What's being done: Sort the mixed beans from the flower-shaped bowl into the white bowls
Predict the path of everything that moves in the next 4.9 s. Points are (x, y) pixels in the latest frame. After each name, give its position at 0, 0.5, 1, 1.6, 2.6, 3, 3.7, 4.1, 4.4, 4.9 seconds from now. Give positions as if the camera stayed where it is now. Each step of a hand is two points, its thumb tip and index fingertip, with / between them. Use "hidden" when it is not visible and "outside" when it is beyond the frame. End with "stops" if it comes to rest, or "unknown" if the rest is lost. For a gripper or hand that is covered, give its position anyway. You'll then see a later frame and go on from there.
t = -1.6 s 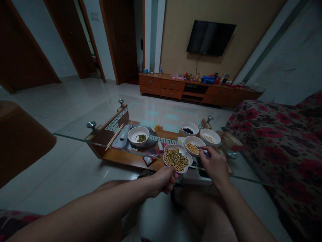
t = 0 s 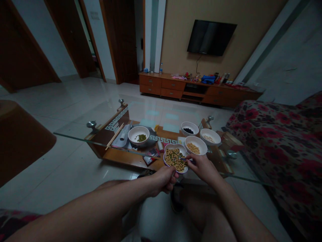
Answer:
small purple-handled spoon: (186, 159) (186, 159) (192, 150) (181, 163) (182, 159) (184, 160) (184, 161) (194, 151) (201, 148) (189, 154)
right hand: (187, 161)/(186, 161) (187, 161)/(186, 160) (193, 153)/(191, 150) (183, 164)/(181, 165) (184, 160)/(183, 161) (185, 161)/(185, 161) (186, 162)/(185, 162) (194, 152)/(194, 151) (202, 150)/(202, 149) (190, 156)/(189, 155)

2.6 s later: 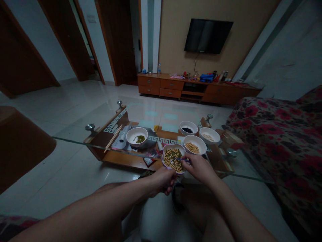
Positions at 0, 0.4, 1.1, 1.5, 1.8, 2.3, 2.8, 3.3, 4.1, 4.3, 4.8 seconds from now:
small purple-handled spoon: (181, 159) (183, 160) (184, 161) (193, 150) (201, 147) (189, 154) (185, 156) (184, 156) (185, 157) (185, 156) (204, 147)
right hand: (183, 161)/(183, 161) (185, 161)/(184, 161) (185, 162)/(185, 162) (194, 152)/(193, 151) (201, 149)/(201, 148) (190, 156)/(189, 155) (187, 158)/(185, 157) (185, 158)/(184, 158) (186, 158)/(185, 159) (186, 157)/(185, 157) (204, 148)/(204, 148)

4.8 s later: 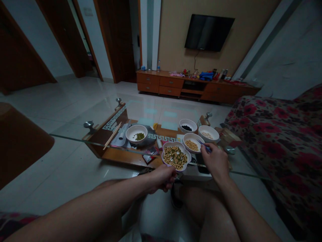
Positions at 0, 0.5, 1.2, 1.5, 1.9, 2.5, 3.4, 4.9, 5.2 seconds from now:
small purple-handled spoon: (203, 145) (186, 151) (184, 154) (184, 154) (183, 154) (186, 150) (186, 150) (185, 153) (188, 148)
right hand: (202, 145)/(202, 145) (187, 153)/(186, 152) (185, 155)/(184, 155) (185, 155)/(183, 155) (185, 155)/(183, 155) (187, 152)/(185, 151) (188, 153)/(186, 152) (185, 155)/(184, 154) (189, 151)/(187, 149)

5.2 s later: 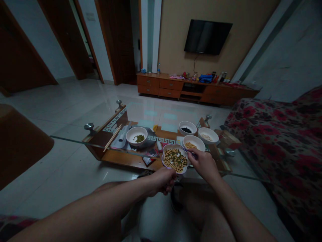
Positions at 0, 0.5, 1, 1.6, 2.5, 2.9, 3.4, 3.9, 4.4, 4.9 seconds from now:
small purple-handled spoon: (188, 151) (201, 147) (184, 154) (181, 154) (181, 155) (181, 154) (199, 147) (206, 146) (198, 147) (187, 156)
right hand: (189, 153)/(187, 151) (201, 148)/(201, 147) (185, 155)/(183, 155) (182, 156)/(180, 154) (182, 156)/(181, 155) (182, 155)/(181, 155) (199, 149)/(198, 147) (206, 148)/(206, 147) (198, 149)/(198, 148) (188, 157)/(186, 156)

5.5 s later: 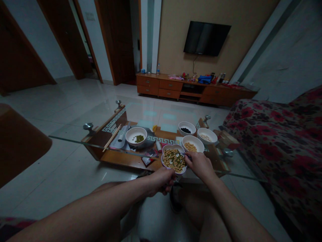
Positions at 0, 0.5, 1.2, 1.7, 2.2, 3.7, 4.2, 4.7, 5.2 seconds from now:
small purple-handled spoon: (185, 154) (184, 155) (183, 155) (183, 155) (183, 154) (199, 148) (186, 155) (181, 154) (180, 154)
left hand: (176, 174)/(174, 178) (176, 174)/(174, 178) (176, 174)/(174, 178) (175, 175)/(174, 178) (176, 176)/(174, 178) (175, 173)/(174, 177) (170, 161)/(167, 171) (164, 158)/(160, 164) (162, 156)/(157, 162)
right hand: (186, 156)/(185, 156) (185, 156)/(185, 157) (185, 156)/(184, 156) (185, 156)/(184, 156) (185, 156)/(184, 157) (199, 150)/(199, 149) (187, 156)/(186, 156) (183, 156)/(181, 155) (181, 156)/(181, 156)

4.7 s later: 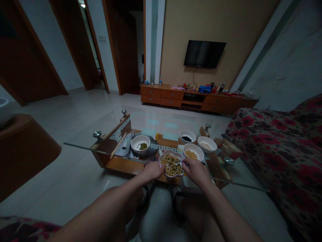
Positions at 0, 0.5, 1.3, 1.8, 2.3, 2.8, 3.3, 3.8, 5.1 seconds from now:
small purple-handled spoon: (182, 161) (181, 162) (181, 160) (200, 155) (188, 158) (180, 164) (180, 164) (179, 164) (186, 159)
right hand: (183, 163)/(182, 163) (182, 163)/(182, 163) (183, 161)/(181, 160) (200, 157)/(199, 156) (188, 161)/(187, 159) (181, 165)/(179, 164) (181, 165)/(179, 165) (180, 165)/(179, 164) (186, 161)/(185, 160)

